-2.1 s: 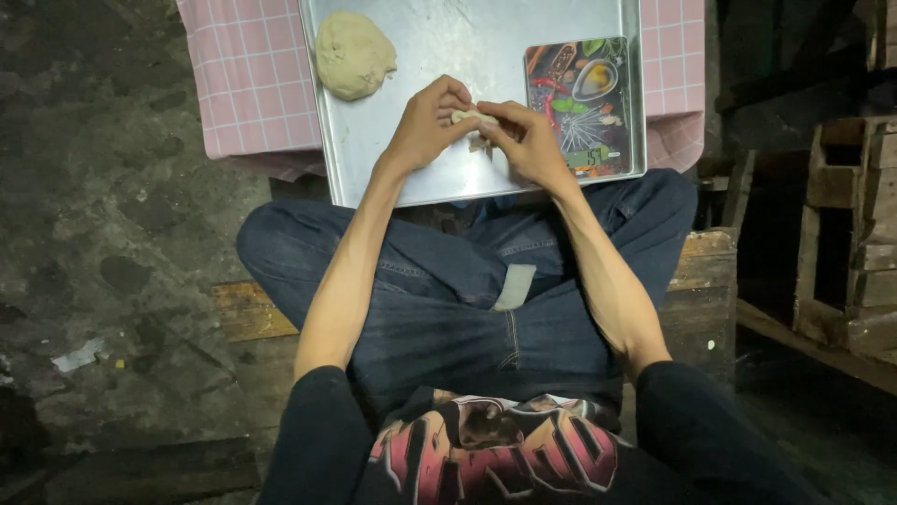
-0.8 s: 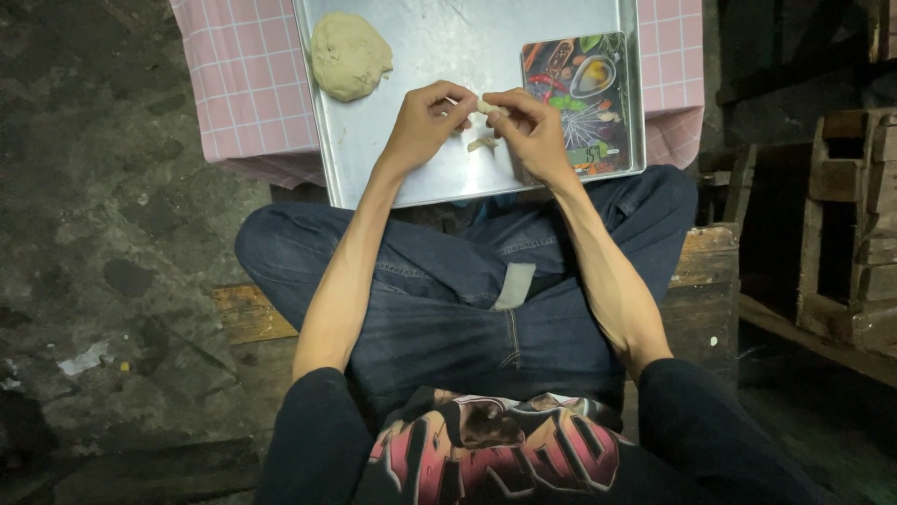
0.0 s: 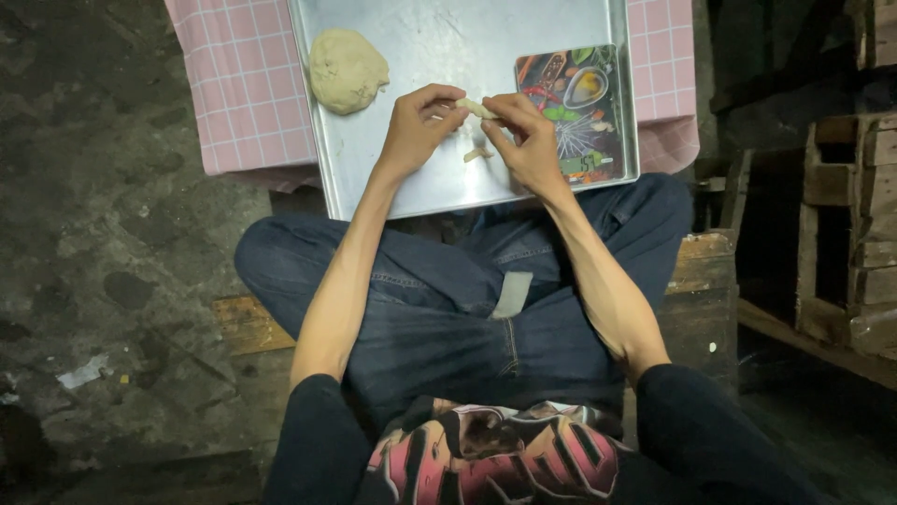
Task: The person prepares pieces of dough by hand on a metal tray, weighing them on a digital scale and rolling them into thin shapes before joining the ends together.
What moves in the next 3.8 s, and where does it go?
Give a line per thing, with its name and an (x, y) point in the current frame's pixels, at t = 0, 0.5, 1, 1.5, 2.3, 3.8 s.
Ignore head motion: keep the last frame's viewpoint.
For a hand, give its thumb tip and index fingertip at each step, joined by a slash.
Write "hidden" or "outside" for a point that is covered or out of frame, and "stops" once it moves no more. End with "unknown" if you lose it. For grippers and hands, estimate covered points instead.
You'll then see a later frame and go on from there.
twisted dough piece: (475, 108) (498, 31) outside outside outside outside
left hand: (468, 110)/(466, 99) (486, 27)/(483, 18) outside outside outside outside
right hand: (484, 122)/(481, 102) (506, 54)/(510, 51) outside outside outside outside

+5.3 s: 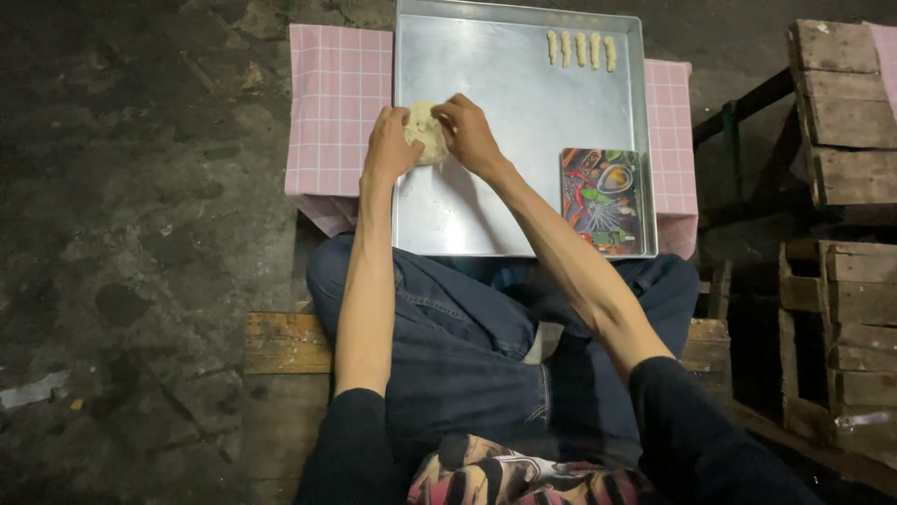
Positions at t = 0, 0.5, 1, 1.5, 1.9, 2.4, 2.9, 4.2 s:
large dough ball: (425, 133) (418, 131) (416, 125) (415, 122) (419, 127) (415, 113) stops
small dough portion: hidden hidden hidden hidden (472, 118) (595, 178) (590, 182) (586, 184)
left hand: (418, 144)/(408, 119) (418, 149)/(410, 128) (417, 154)/(405, 126) (415, 148)/(402, 122) (413, 149)/(399, 124) (420, 134)/(407, 114) (420, 128)/(410, 110) (416, 125)/(407, 109)
right hand: (437, 119)/(430, 113) (426, 157)/(406, 129) (427, 153)/(420, 141) (424, 136)/(418, 132) (473, 117)/(471, 106) (590, 184)/(596, 175) (612, 192)/(606, 176) (579, 197)/(583, 182)

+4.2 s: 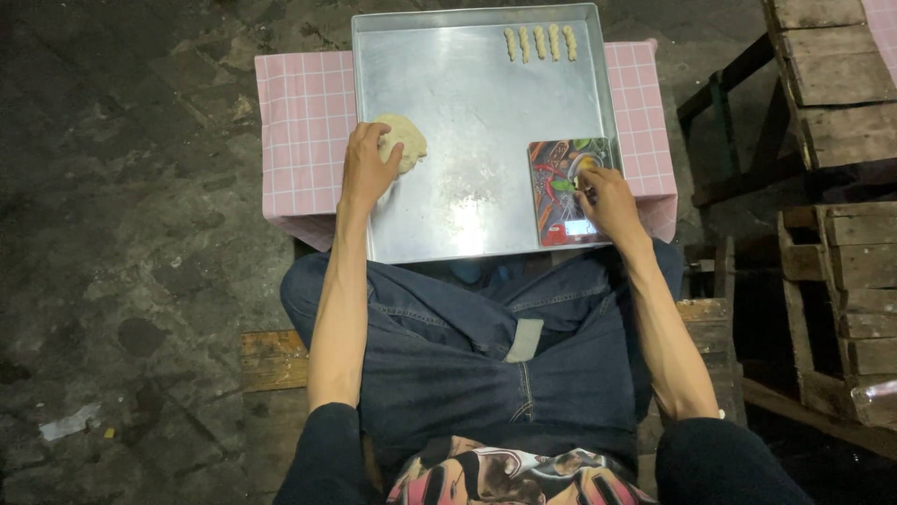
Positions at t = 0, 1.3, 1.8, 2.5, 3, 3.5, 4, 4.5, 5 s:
small dough portion: (582, 182) (467, 196) (467, 195) (470, 196) (470, 196) (470, 194) (473, 199) (469, 199) hidden
left hand: (399, 145)/(389, 131) (464, 210)/(468, 191) (468, 200)/(466, 193) (464, 204)/(467, 195) (464, 202)/(466, 193) (467, 197)/(464, 199) (471, 205)/(466, 203) (458, 190)/(457, 190) (435, 162)/(430, 155)
right hand: (577, 197)/(579, 181) (472, 203)/(464, 198) (469, 201)/(463, 195) (474, 202)/(471, 198) (473, 198)/(470, 198) (476, 203)/(472, 196) (477, 206)/(472, 200) (481, 208)/(478, 193) (448, 225)/(467, 196)

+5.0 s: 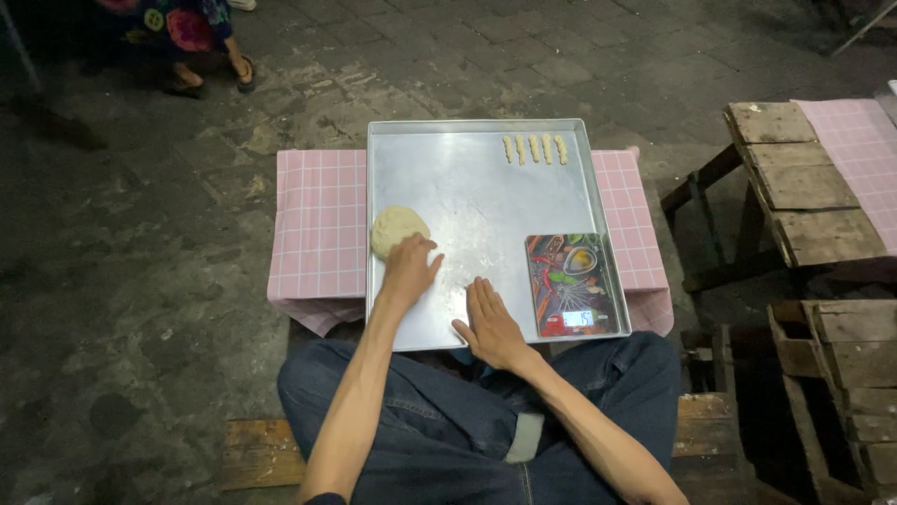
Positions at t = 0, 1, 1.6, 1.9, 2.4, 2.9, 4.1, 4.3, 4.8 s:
left hand: (441, 257)/(436, 250) (414, 223)/(391, 212) (417, 222)/(393, 211) (434, 231)/(422, 221) (479, 308)/(481, 301) (476, 309)/(477, 293) (485, 301)/(481, 300) (481, 301)/(478, 299) (469, 296)/(467, 301)
right hand: (451, 319)/(470, 290) (445, 217)/(466, 191) (450, 333)/(466, 301) (488, 300)/(486, 277) (489, 313)/(487, 305) (498, 307)/(497, 301) (489, 305)/(486, 300) stops

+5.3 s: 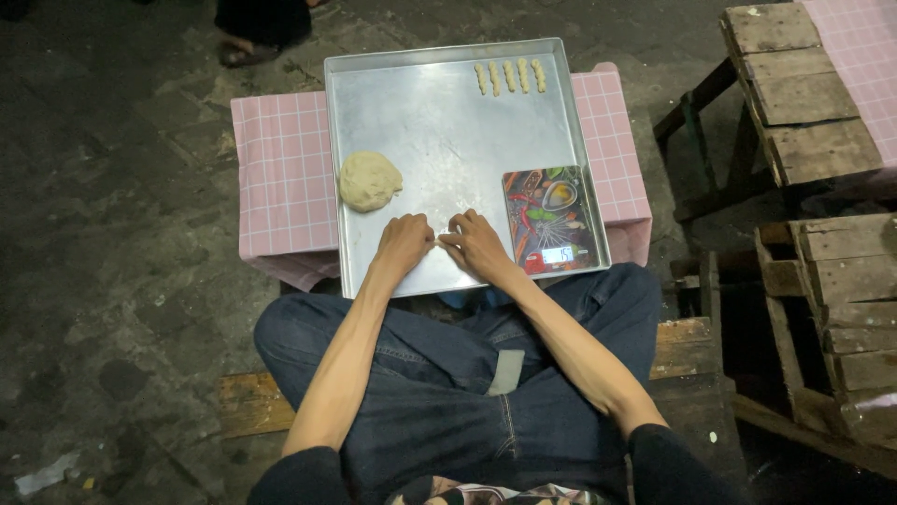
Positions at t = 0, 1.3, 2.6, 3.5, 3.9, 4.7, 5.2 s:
small dough portion: (436, 241) (437, 240) (451, 239) (444, 243) (442, 244) (448, 240) (449, 203)
left hand: (427, 242)/(427, 244) (430, 240)/(432, 240) (438, 243)/(433, 239) (431, 248)/(427, 235) (427, 246)/(425, 247) (420, 209)/(412, 203) (386, 194)/(344, 186)
right hand: (443, 245)/(439, 243) (444, 244)/(440, 239) (471, 242)/(470, 236) (465, 246)/(463, 235) (458, 246)/(455, 242) (440, 264)/(444, 245) (424, 213)/(447, 181)

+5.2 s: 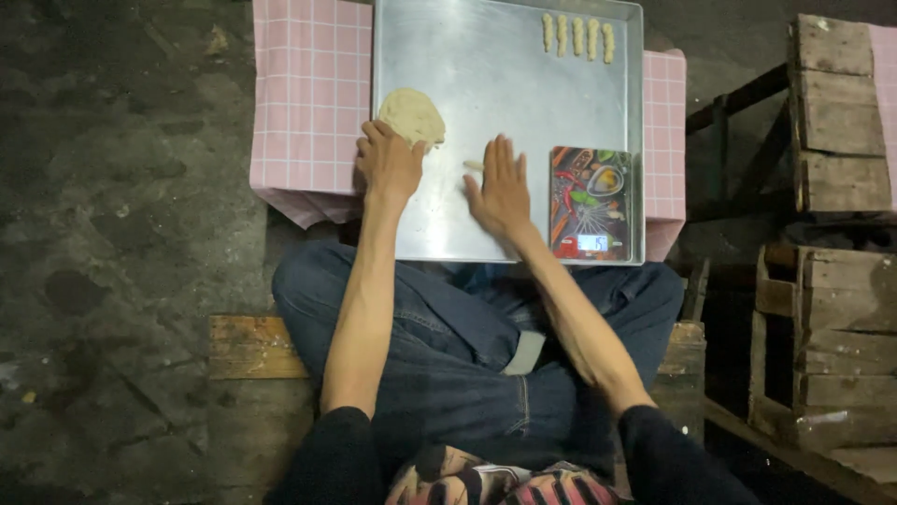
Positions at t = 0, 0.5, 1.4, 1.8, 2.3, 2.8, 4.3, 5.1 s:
small dough portion: (491, 168) (498, 180) (513, 203) (517, 146) (520, 181) (525, 218) (520, 207) (521, 189)
left hand: (423, 145)/(377, 126) (421, 141)/(376, 129) (431, 140)/(387, 123) (436, 139)/(386, 122) stops
right hand: (462, 175)/(491, 143) (478, 112)/(496, 70) (456, 225)/(481, 197) (457, 120)/(480, 81) (456, 197)/(477, 153) (500, 245)/(507, 219) (511, 229)/(524, 192) (471, 194)/(495, 158)

